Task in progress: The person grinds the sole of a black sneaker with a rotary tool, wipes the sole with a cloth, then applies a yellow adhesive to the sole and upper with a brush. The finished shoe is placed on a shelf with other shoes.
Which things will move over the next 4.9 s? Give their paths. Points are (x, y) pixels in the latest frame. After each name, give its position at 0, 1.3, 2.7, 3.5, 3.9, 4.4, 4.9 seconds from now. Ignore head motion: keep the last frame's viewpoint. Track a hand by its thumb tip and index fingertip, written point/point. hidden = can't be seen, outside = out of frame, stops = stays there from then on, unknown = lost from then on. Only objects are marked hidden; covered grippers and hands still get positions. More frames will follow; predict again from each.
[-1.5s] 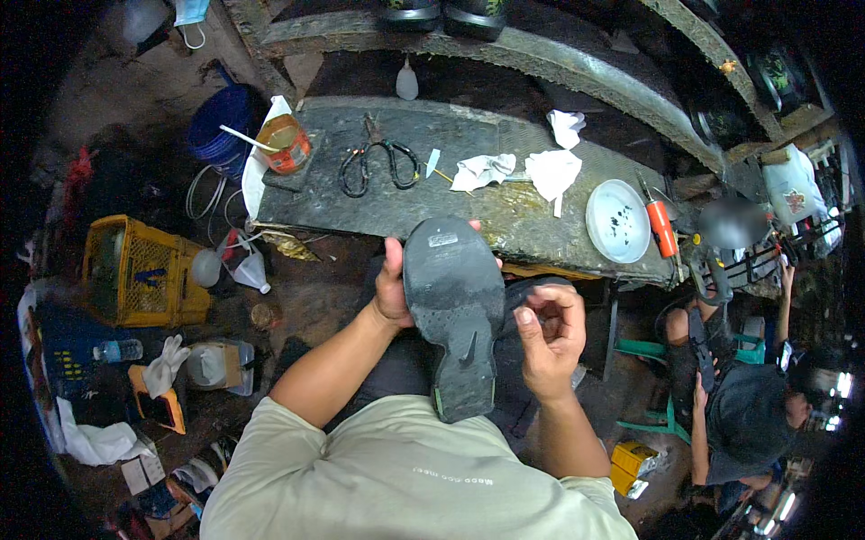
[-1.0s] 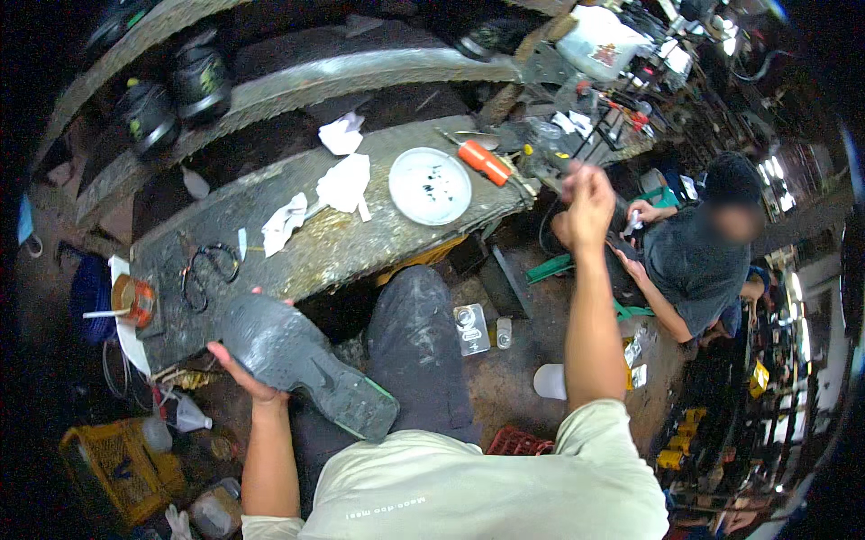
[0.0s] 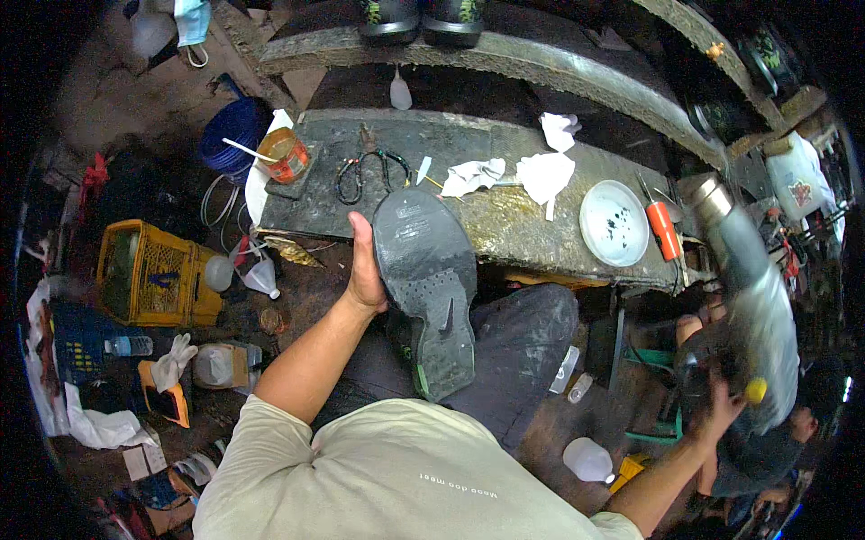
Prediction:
black sneaker with green accents: (427, 290) (405, 306) (386, 306) (392, 303) (419, 307) (473, 329) (488, 327)
grey heat gun: (754, 308) (577, 354) (594, 340) (595, 344) (594, 372) (591, 394) (672, 367)
left hand: (337, 211)/(431, 199) (325, 229)/(422, 224) (331, 297)/(414, 240) (308, 258)/(409, 236) (328, 245)/(434, 236) (416, 249)/(497, 262) (434, 251)/(514, 263)
right hand: (722, 362)/(734, 354) (667, 338)/(692, 320) (657, 333)/(685, 310) (649, 349)/(681, 325) (640, 375)/(673, 349) (624, 428)/(661, 406) (665, 419)/(697, 402)

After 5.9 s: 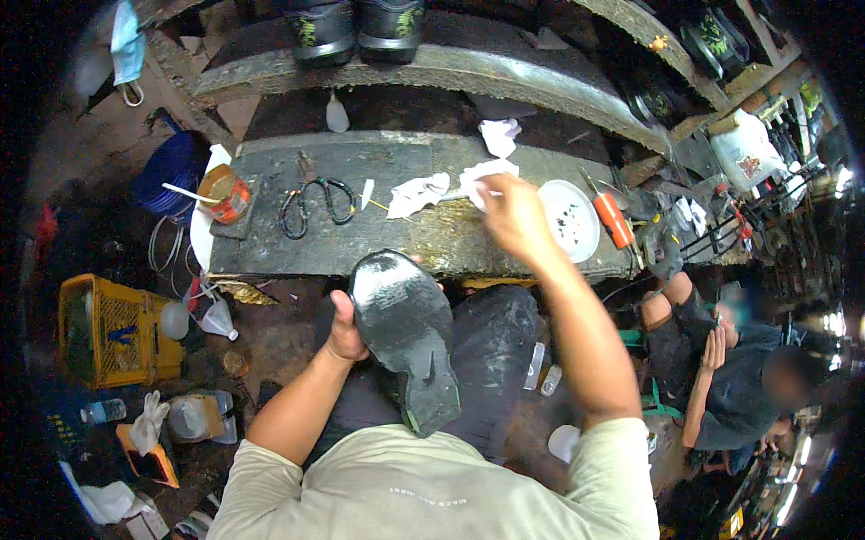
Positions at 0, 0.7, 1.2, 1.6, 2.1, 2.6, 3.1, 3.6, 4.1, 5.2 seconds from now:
black sneaker with green accents: (408, 340) (421, 342) (451, 345) (458, 347) (459, 343) (457, 363) (467, 372) (470, 377) (467, 377) (473, 353)
small white wiping cloth: (418, 194) (591, 210) (555, 222) (575, 218) (575, 215) (504, 313) (526, 302) (517, 311) (513, 320) (511, 369)
left hand: (323, 296)/(414, 262) (355, 281)/(436, 270) (439, 279)/(471, 287) (463, 276)/(493, 275) (461, 253)/(493, 268) (486, 253)/(509, 294) (491, 266)/(504, 309) (497, 270)/(503, 308) (501, 268)/(504, 306) (482, 265)/(504, 283)
right hand: (480, 188)/(481, 185) (588, 209)/(585, 199) (559, 225)/(556, 214) (569, 220)/(565, 209) (564, 212)/(566, 194) (504, 321)/(505, 311) (528, 309)/(525, 305) (516, 329)/(511, 325) (513, 331)/(511, 318) (529, 369)/(524, 347)

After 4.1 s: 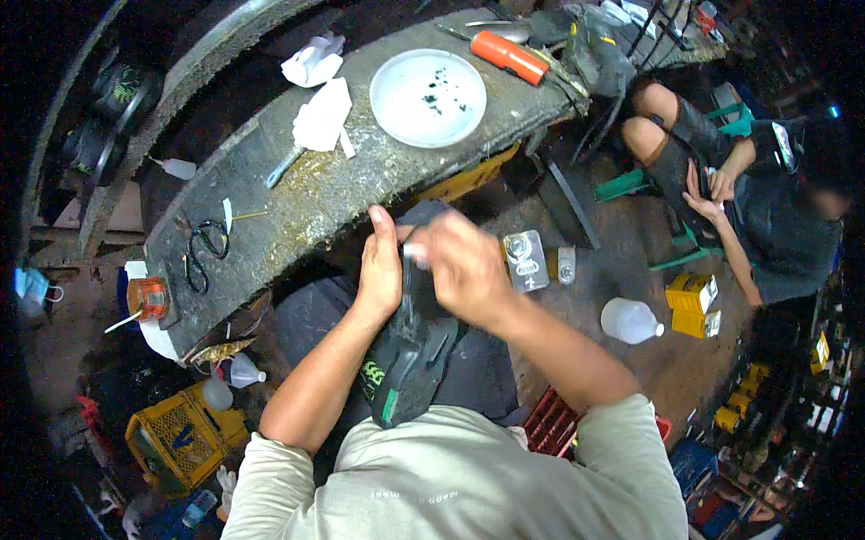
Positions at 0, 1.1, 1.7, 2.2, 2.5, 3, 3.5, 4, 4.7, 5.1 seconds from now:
black sneaker with green accents: (409, 337) (362, 329) (312, 345) (295, 338) (294, 364) (289, 373) (284, 372) (289, 378) (292, 349) (340, 444)
small white wiping cloth: (416, 252) (401, 335) (321, 390) (295, 378) (318, 420) (307, 400) (304, 405) (299, 428) (285, 389) (323, 368)
left hand: (369, 202)/(425, 230) (276, 243)/(381, 217) (205, 368)/(288, 251) (199, 395)/(288, 268) (202, 407)/(288, 275) (199, 419)/(278, 293) (220, 437)/(294, 299) (201, 434)/(293, 305) (206, 415)/(301, 286) (225, 413)/(333, 277)
right hand: (427, 264)/(413, 251) (427, 324)/(403, 300) (325, 379)/(307, 379) (305, 381)/(297, 379) (306, 389)/(290, 383) (290, 376)/(287, 374) (292, 379)/(283, 373) (294, 417)/(278, 418) (298, 401)/(273, 392) (317, 379)/(302, 368)

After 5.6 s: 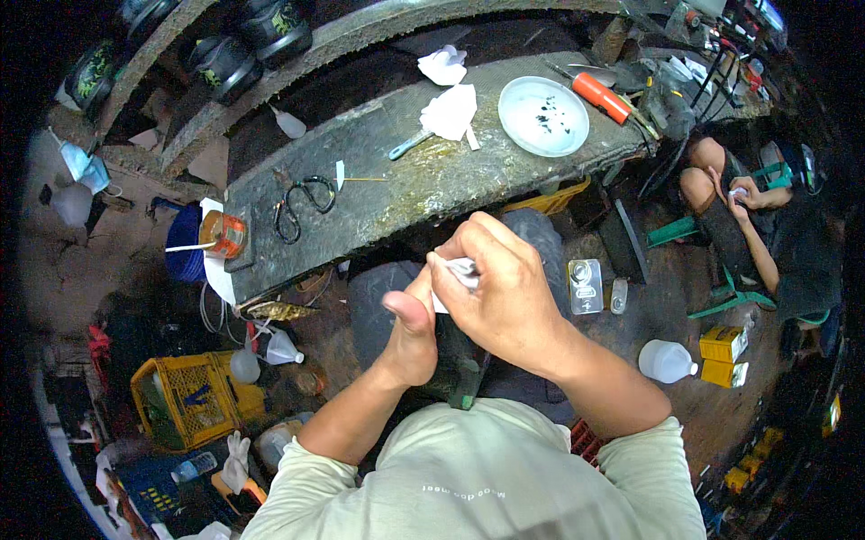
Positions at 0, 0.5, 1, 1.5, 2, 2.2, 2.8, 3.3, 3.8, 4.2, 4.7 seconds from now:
black sneaker with green accents: (459, 358) (400, 315) (345, 334) (350, 343) (380, 376) (382, 366) (409, 381) (427, 377) (431, 368) (418, 365) hidden
small white wiping cloth: (457, 277) (510, 277) (401, 307) (388, 350) (373, 357) (395, 348) (399, 354) (420, 350) (429, 340) (396, 341) (390, 349)
left hand: (383, 303)/(464, 234) (371, 289)/(373, 227) (314, 340)/(299, 256) (343, 369)/(340, 271) (442, 429)/(390, 297) (435, 433)/(390, 299) (460, 426)/(417, 300) (455, 429)/(436, 314) (435, 389)/(427, 293) (430, 385)/(419, 285) unknown
right hand: (438, 277)/(448, 264) (531, 241)/(512, 233) (411, 280)/(394, 272) (386, 349)/(366, 336) (407, 359)/(390, 346) (416, 358)/(400, 342) (430, 347)/(418, 338) (448, 330)/(431, 330) (446, 330)/(436, 324) (438, 323)/(431, 314) (430, 342)/(417, 329)

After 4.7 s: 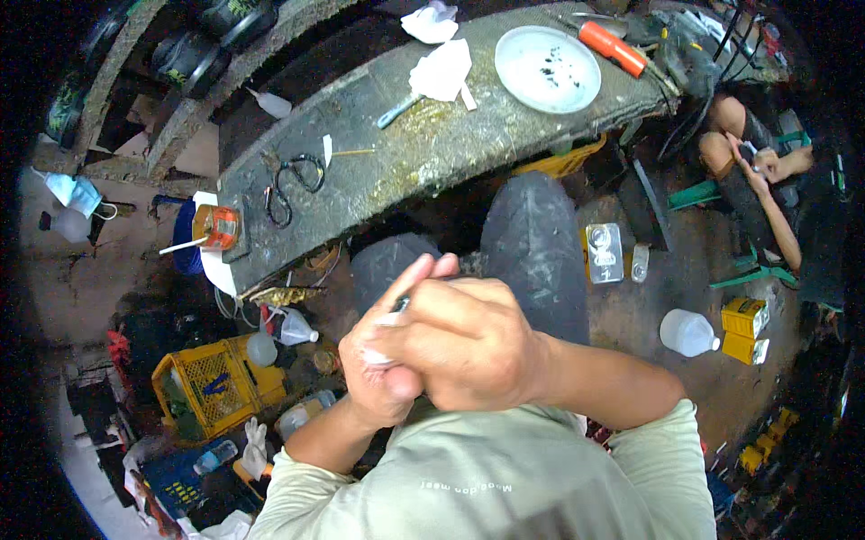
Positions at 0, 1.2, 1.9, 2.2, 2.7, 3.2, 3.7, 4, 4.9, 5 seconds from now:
black sneaker with green accents: hidden (360, 318) (367, 291) (363, 296) (361, 298) (353, 284) (278, 168) (350, 129) (348, 139) (348, 139)
small white wiping cloth: (380, 344) (462, 284) (457, 275) (461, 278) (422, 129) (388, 122) stops
right hand: (422, 336)/(403, 325) (462, 269)/(448, 266) (457, 261)/(443, 261) (462, 259)/(446, 261) (434, 117)/(427, 113) (528, 190)/(519, 200) (507, 214)/(515, 198) (525, 233)/(533, 213) (586, 310)/(606, 274) (592, 303)/(608, 273)

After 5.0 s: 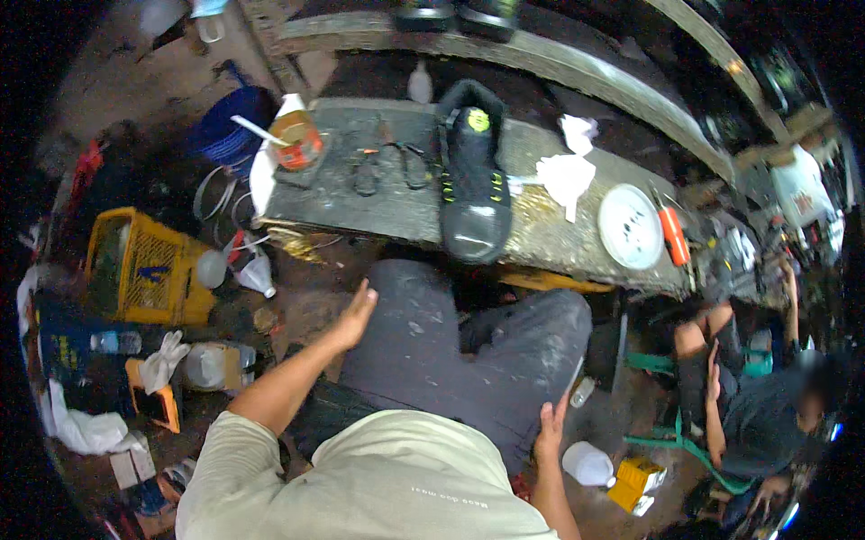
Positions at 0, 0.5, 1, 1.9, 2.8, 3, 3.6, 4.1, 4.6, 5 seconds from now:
larger white cloth: (565, 177) (565, 177) (565, 177) (565, 177) (570, 168) (627, 155) (649, 169) stops
flat grey square cover: hidden hidden hidden hidden hidden (576, 120) (564, 124) (558, 204) (587, 139) (574, 129)
small cup of yellow adhesive: hidden hidden hidden hidden hidden hidden (555, 138) (560, 170) (564, 214) (547, 212)
left hand: (378, 295)/(364, 278) (411, 283)/(374, 264) (396, 330)/(381, 290) (413, 262)/(420, 221) (412, 259)/(416, 232) (377, 272)/(376, 246) (408, 277)/(407, 245) (552, 248)/(540, 193) (563, 250)/(536, 191) (326, 233)/(333, 232)
right hand: (546, 404)/(565, 388) (561, 353)/(565, 347) (447, 256)/(502, 188) (623, 228)/(633, 219) (581, 180)/(581, 164) (620, 159)/(633, 149) (589, 144)/(578, 121) (560, 245)/(562, 195) (600, 166)/(592, 124) (557, 171)/(549, 184)

